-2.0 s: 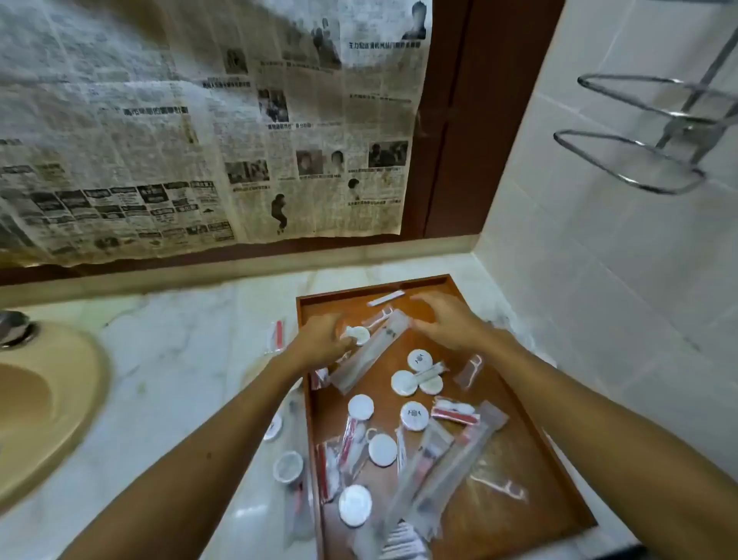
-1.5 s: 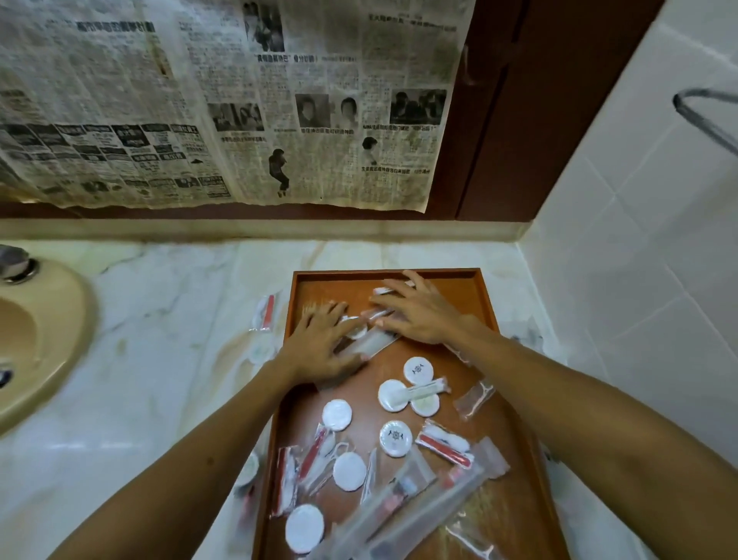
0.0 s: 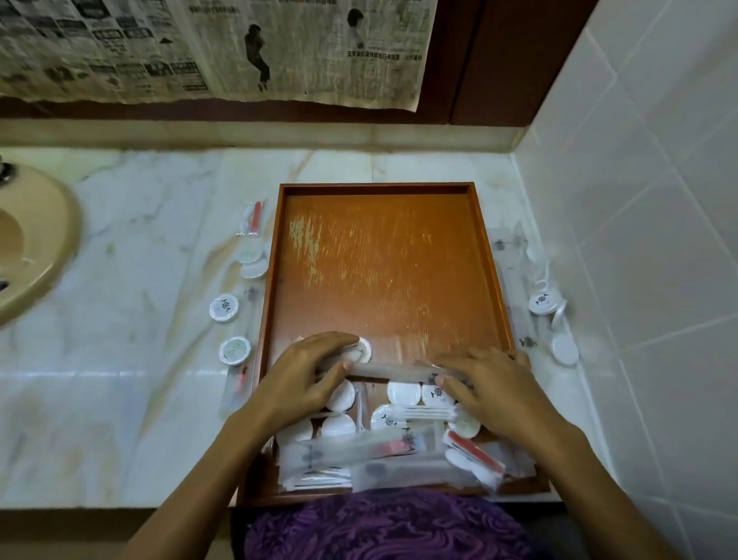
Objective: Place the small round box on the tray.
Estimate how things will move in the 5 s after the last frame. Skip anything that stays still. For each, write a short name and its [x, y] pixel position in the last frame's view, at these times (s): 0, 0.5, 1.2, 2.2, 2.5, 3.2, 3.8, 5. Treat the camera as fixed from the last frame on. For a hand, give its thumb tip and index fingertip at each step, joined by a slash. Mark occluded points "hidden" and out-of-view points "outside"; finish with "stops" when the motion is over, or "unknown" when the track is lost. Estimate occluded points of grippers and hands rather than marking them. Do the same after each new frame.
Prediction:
small round box with green label: [359, 350] [363, 365] [363, 365] [370, 377] [370, 377] [333, 275] [327, 245] [308, 206]
small round box with black logo: [437, 395] [438, 397] [438, 397] [443, 396] [429, 362] [391, 295] [375, 255] [355, 211]
comb in frosted sleeve: [392, 372] [396, 375] [396, 344] stops
left hand: [351, 361]/[360, 339] [346, 358]/[355, 357] [338, 332]/[341, 330] [351, 388]/[375, 376] [365, 396]/[374, 363] [322, 275]/[321, 253] [341, 240]/[317, 249] [309, 227]/[301, 221]
right hand: [438, 374]/[430, 353] [448, 378]/[434, 349] [446, 340]/[445, 342] [434, 403]/[437, 388] [428, 353]/[420, 344] [401, 292]/[410, 265] [365, 262]/[372, 243] [361, 224]/[356, 206]

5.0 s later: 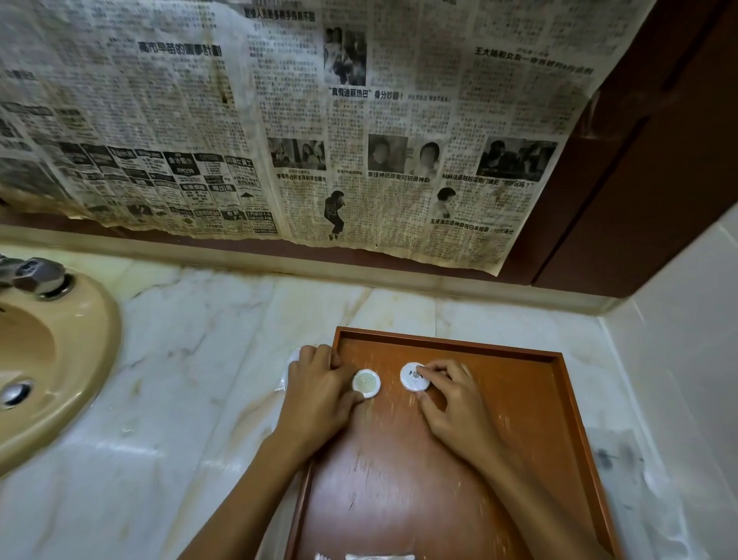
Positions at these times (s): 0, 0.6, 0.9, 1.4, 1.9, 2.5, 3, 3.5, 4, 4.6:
small round box with green label: [366, 383] [356, 351] stops
small round box with black logo: [415, 376] [393, 356] stops
left hand: [359, 393]/[351, 383] [342, 356]/[347, 351] [344, 349]/[342, 352] [350, 354]/[345, 353] [346, 352]/[346, 351] [348, 354]/[344, 348] [349, 376]/[349, 357] outside/[397, 543] outside outside
right hand: [420, 394]/[416, 368] [386, 366]/[395, 352] [390, 367]/[394, 352] [387, 366]/[393, 349] [389, 367]/[396, 352] [389, 367]/[394, 351] [404, 386]/[415, 375] outside/[462, 534] outside outside

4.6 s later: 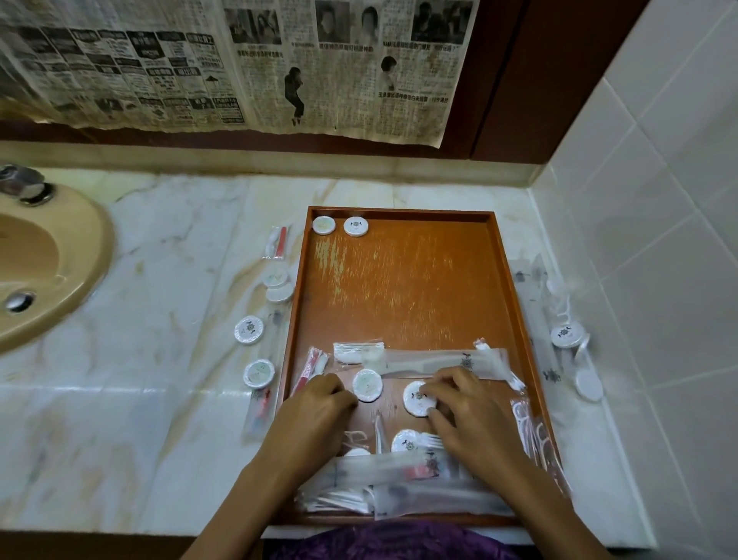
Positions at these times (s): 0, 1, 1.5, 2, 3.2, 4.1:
small round box with green label: [367, 384] [356, 348] [330, 277] [333, 278] [322, 241] [321, 237]
small round box with black logo: [420, 398] [404, 359] [389, 291] [382, 276] [355, 249] [353, 248]
left hand: [339, 418]/[350, 410] [360, 367]/[358, 335] [337, 280]/[324, 282] [352, 290]/[320, 278] [309, 247]/[316, 252] [306, 245]/[316, 257]
right hand: [429, 411]/[416, 393] [397, 371]/[402, 342] [386, 298]/[390, 275] [380, 292]/[382, 271] [347, 254]/[362, 241] [346, 253]/[360, 239]

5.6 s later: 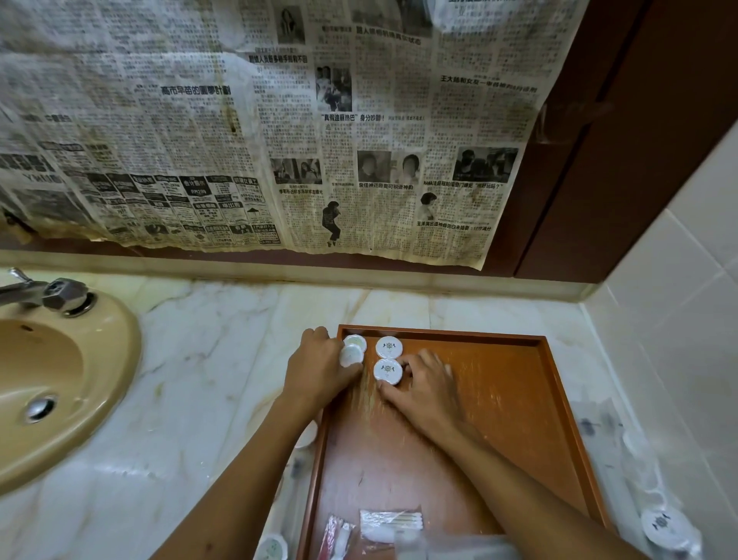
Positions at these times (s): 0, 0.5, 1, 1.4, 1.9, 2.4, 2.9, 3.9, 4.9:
small round box with green label: [351, 357] [356, 341] stops
small round box with black logo: [387, 371] [389, 344] stops
left hand: [360, 358]/[341, 358] [362, 340]/[344, 342] [352, 342]/[347, 341] [359, 344]/[347, 341] [353, 357]/[348, 353] outside outside outside outside
right hand: [380, 380]/[394, 365] [382, 349]/[397, 338] [382, 349]/[398, 335] [383, 349]/[397, 336] [394, 362]/[403, 350] outside/[451, 537] outside outside outside

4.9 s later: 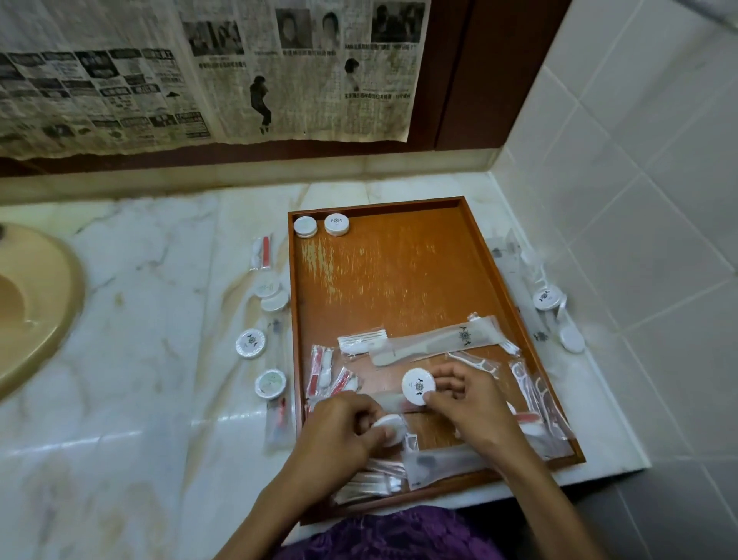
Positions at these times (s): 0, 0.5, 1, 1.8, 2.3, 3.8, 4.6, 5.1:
small round box with green label: [390, 430] [331, 299] [302, 219] stops
small round box with black logo: [419, 386] [395, 313] [348, 214] [338, 218] stops
toothbrush kit in frosted sleeve: [390, 403] [390, 403] hidden hidden hidden hidden [374, 403] [392, 405]
left hand: [390, 427]/[379, 431] [318, 303]/[324, 298] [286, 214]/[292, 217] [294, 213]/[298, 216] [315, 220]/[307, 214] [297, 225]/[298, 220] [337, 380]/[338, 379] [360, 441]/[357, 426]
right hand: [421, 398]/[421, 376] [400, 317]/[393, 298] [356, 212]/[356, 206] [347, 213]/[343, 208] [330, 227]/[339, 211] [344, 249]/[354, 230] [407, 394]/[399, 376] [502, 413]/[488, 396]

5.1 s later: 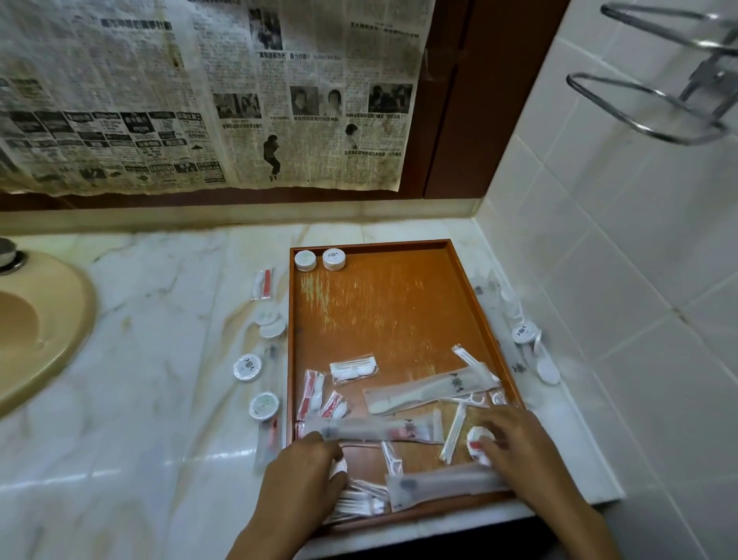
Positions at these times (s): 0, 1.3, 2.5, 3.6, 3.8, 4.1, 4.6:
small round box with black logo: [338, 468] [334, 434] [339, 343] [386, 288] [371, 278] [346, 249] [333, 250]
small round box with green label: [481, 443] [471, 403] [371, 331] [352, 303] [334, 287] [303, 248] [305, 250]
left hand: [347, 464]/[345, 451] [329, 428]/[339, 419] [341, 353]/[336, 339] [354, 312]/[350, 301] [323, 294]/[339, 281] [301, 251]/[303, 243] [306, 248]/[308, 243]
right hand: [483, 442]/[469, 424] [475, 402]/[473, 395] [377, 342]/[374, 323] [395, 292]/[388, 294] [380, 279]/[372, 282] [351, 254]/[348, 242] [339, 246]/[336, 239]

